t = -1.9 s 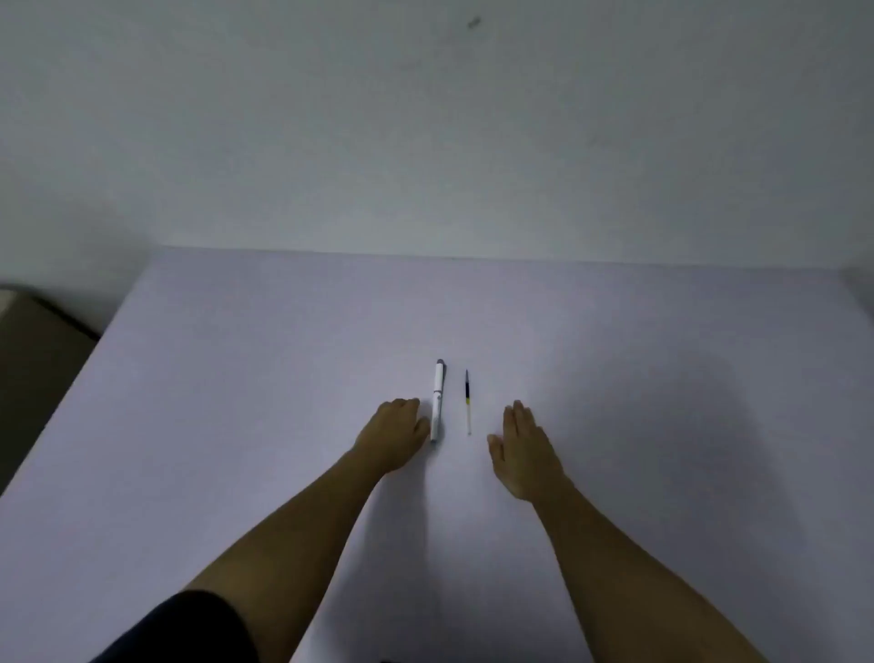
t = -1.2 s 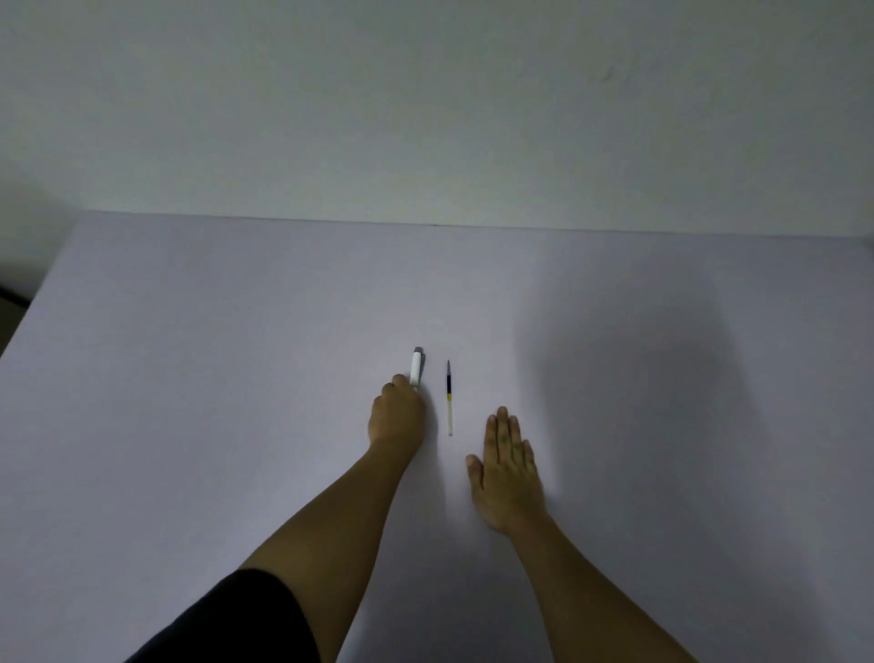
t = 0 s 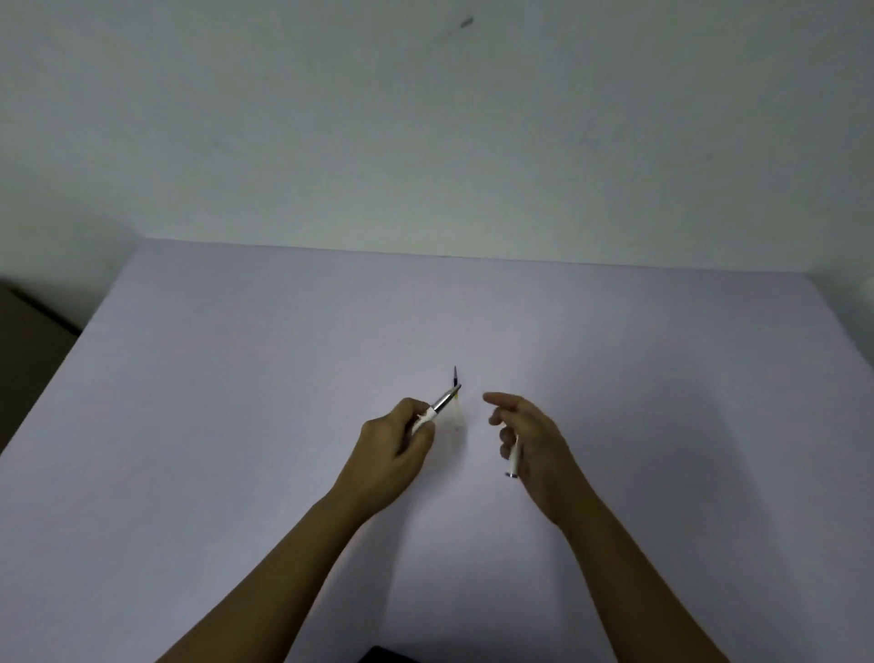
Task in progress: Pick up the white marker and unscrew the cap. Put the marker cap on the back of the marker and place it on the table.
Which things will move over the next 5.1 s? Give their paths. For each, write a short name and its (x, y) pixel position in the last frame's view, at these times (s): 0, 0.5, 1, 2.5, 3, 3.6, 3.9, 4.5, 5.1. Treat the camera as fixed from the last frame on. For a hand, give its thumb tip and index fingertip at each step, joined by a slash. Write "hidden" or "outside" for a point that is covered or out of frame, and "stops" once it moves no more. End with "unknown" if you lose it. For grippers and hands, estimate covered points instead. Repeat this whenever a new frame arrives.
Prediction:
white marker body: (419, 424) (453, 441) (454, 435) (445, 446) (446, 448) (445, 453) (446, 450) (445, 445) (440, 443)
white marker cap with clip: (515, 459) (512, 497) hidden hidden hidden hidden hidden hidden hidden
silver conical tip section: (447, 398) (479, 436) (487, 434) (491, 439) (482, 444) (491, 450) (480, 445) (478, 443) (486, 436)
left hand: (429, 422)/(435, 432) (459, 435)/(464, 452) (463, 436)/(461, 438) (457, 453)/(449, 446) (455, 456)/(450, 448) (456, 461)/(451, 451) (455, 456)/(450, 446) (449, 450)/(446, 448) (447, 450)/(443, 445)
right hand: (497, 409)/(478, 397) (487, 416)/(469, 421) (488, 426)/(484, 433) (476, 449)/(480, 433) (481, 428)/(482, 435) (474, 455)/(481, 435) (478, 436)/(478, 449) (475, 440)/(479, 434) (479, 444)/(483, 427)

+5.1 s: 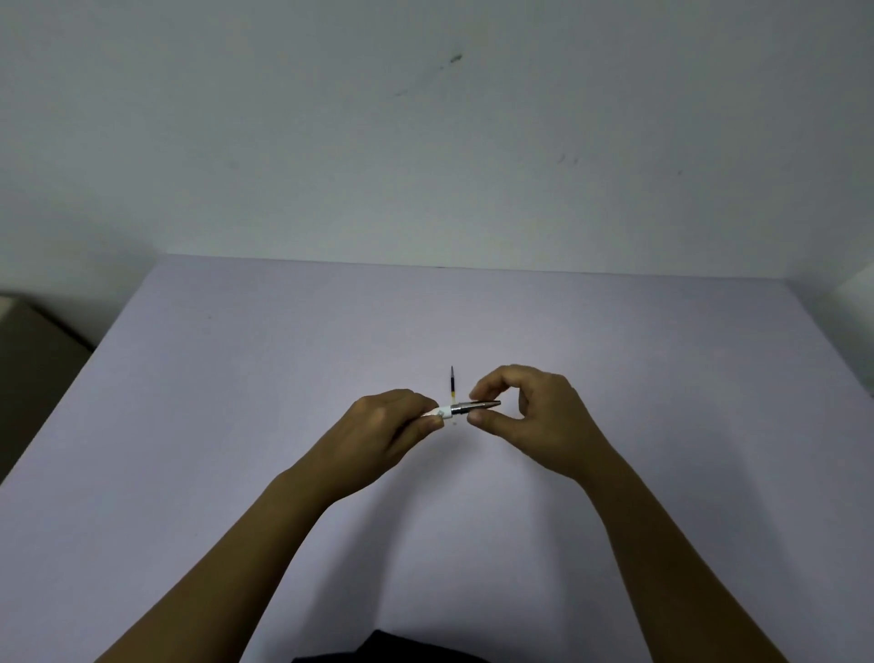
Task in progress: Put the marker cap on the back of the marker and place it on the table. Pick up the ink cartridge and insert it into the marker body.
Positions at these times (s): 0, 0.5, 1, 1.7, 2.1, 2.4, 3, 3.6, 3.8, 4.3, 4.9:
white marker body: (434, 413) (434, 420) (436, 404) (434, 408) (411, 389) (404, 385) (408, 382) (412, 409) (404, 421) (399, 435) (394, 442)
white marker cap with clip: hidden hidden (536, 437) hidden hidden hidden hidden hidden hidden (486, 454) (480, 447)
silver conical tip section: (475, 406) (482, 375) (502, 369) (519, 325) (483, 371) (469, 364) (479, 372) (485, 451) (481, 453) (472, 459) (472, 459)
white ink cartridge with black tip: hidden (462, 401) (454, 377) (489, 359) (475, 402) (467, 391) stops
left hand: (440, 417)/(437, 418) (453, 425)/(457, 419) (444, 406)/(450, 411) (432, 411)/(441, 417) (414, 389)/(423, 394) (408, 386)/(416, 389) (411, 381)/(418, 381) (415, 409)/(421, 410) (407, 421)/(415, 422) (403, 437)/(411, 437) (399, 442)/(406, 442)
right hand: (469, 413)/(472, 398) (481, 370)/(478, 362) (493, 357)/(488, 345) (499, 328)/(493, 343) (473, 375)/(481, 401) (464, 369)/(468, 386) (472, 369)/(477, 376) (478, 448)/(490, 453) (467, 441)/(492, 435) (486, 456)/(498, 428) (481, 448)/(493, 432)

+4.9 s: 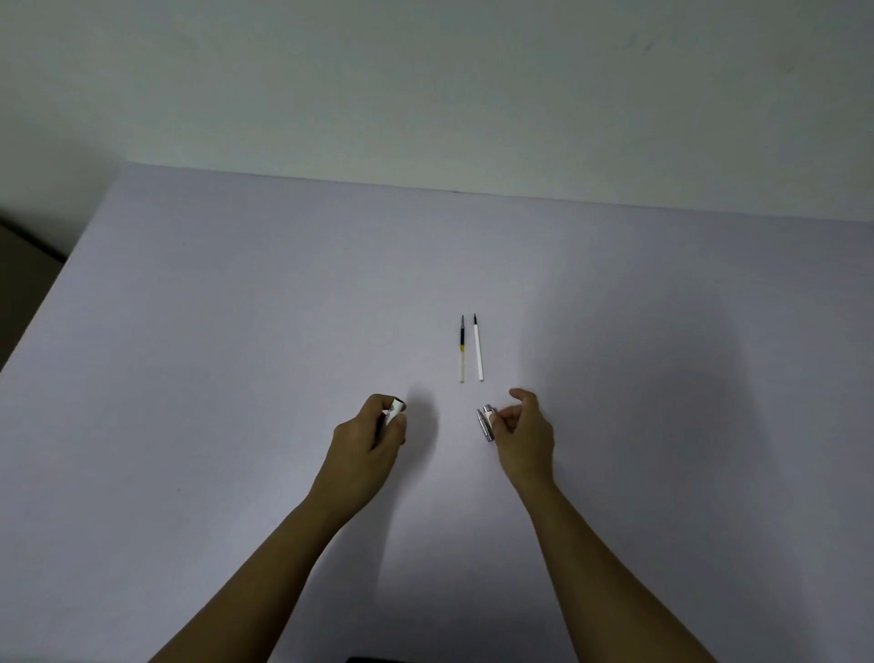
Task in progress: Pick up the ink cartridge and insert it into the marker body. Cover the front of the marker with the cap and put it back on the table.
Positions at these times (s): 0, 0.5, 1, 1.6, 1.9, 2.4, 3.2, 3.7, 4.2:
white marker body: (392, 413) (382, 407) (350, 402) (388, 390) (401, 394) (391, 392) (394, 390) (371, 421) (369, 430)
white marker cap with clip: (492, 417) (500, 435) stops
silver conical tip section: (485, 425) (485, 425) (485, 425) (485, 425) (485, 425) (485, 425) (485, 425) (472, 415) (453, 401)
black and yellow translucent ink cartridge: (462, 349) (462, 349) (449, 343) (475, 325) (478, 334) (447, 347) (426, 359) (399, 389) (403, 397)
left hand: (398, 412)/(406, 413) (388, 409)/(397, 411) (357, 402)/(367, 402) (399, 392)/(409, 386) (409, 398)/(420, 385) (398, 395)/(408, 397) (397, 393)/(407, 392) (375, 421)/(385, 421) (375, 431)/(387, 431)
right hand: (492, 413)/(507, 394) (494, 371)/(493, 364) (463, 344)/(462, 339) (463, 333)/(461, 325) (465, 344)/(463, 337) (444, 342)/(428, 350) (479, 353)/(468, 354) (489, 407)/(478, 399) (469, 378)/(470, 371)

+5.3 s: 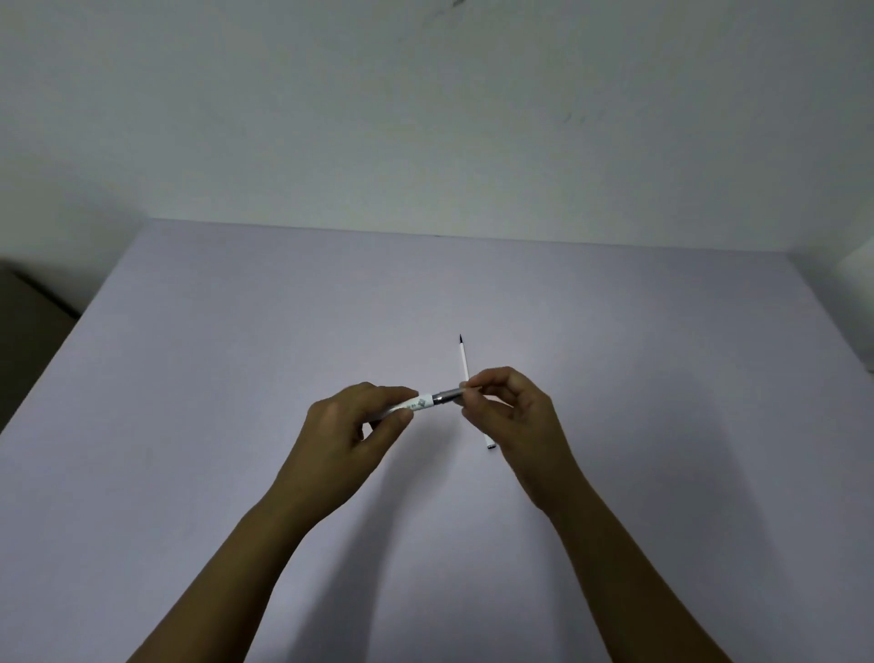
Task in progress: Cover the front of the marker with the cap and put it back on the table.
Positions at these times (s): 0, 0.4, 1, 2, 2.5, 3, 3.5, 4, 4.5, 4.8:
white marker body: (406, 406) (414, 397) (416, 395) (419, 384) (433, 392) (429, 390) (423, 391) (424, 397) (420, 394) (379, 375)
silver conical tip section: (453, 394) (461, 395) (461, 395) (467, 382) (478, 392) (474, 389) (478, 389) (466, 399) (456, 394) (424, 349)
left hand: (405, 409)/(420, 397) (411, 395)/(429, 389) (415, 389)/(430, 385) (415, 385)/(429, 371) (429, 392)/(443, 378) (427, 393)/(442, 382) (421, 394)/(436, 381) (420, 400)/(435, 388) (407, 394)/(421, 381) (380, 379)/(394, 364)
right hand: (464, 394)/(467, 388) (473, 390)/(461, 391) (471, 377)/(468, 399) (461, 382)/(459, 362) (482, 377)/(479, 388) (478, 375)/(483, 384) (470, 386)/(473, 376) (467, 382)/(480, 390) (469, 369)/(452, 386) (505, 393)/(506, 387)

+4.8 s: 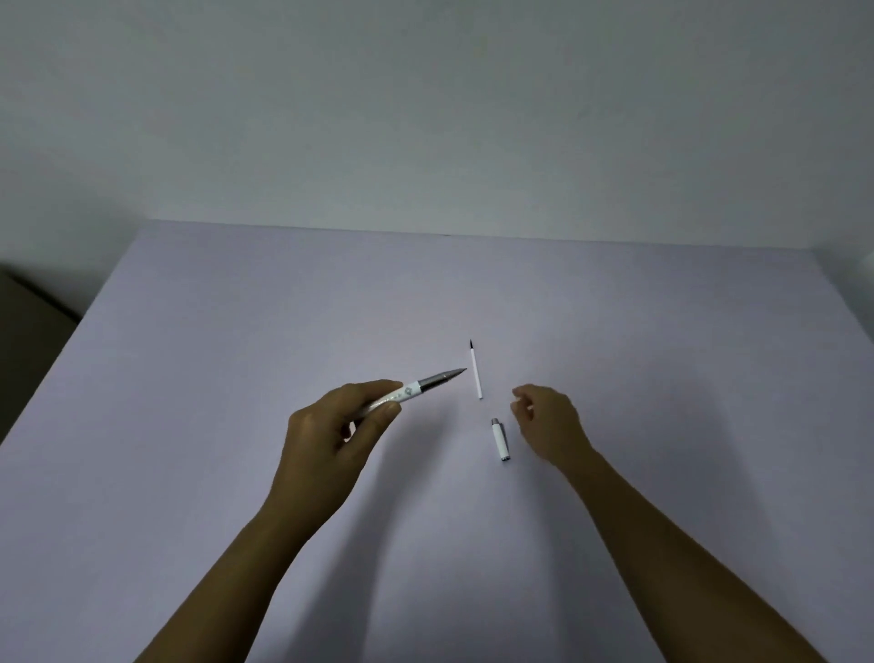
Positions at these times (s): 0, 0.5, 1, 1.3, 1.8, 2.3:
white marker body: (391, 399) (386, 387) (398, 395) (409, 396) (432, 392) (444, 375)
white marker cap with clip: (500, 439) (492, 421) (498, 362) (465, 379) (458, 355) (446, 343)
left hand: (392, 404)/(406, 388) (390, 392)/(400, 375) (398, 398)/(410, 380) (404, 401)/(413, 381) (426, 408)/(429, 403) (445, 378)/(440, 392)
right hand: (518, 404)/(519, 397) (492, 399)/(492, 395) (519, 358)/(515, 345) (484, 368)/(480, 360) (471, 340)/(469, 327) (498, 418)/(511, 391)

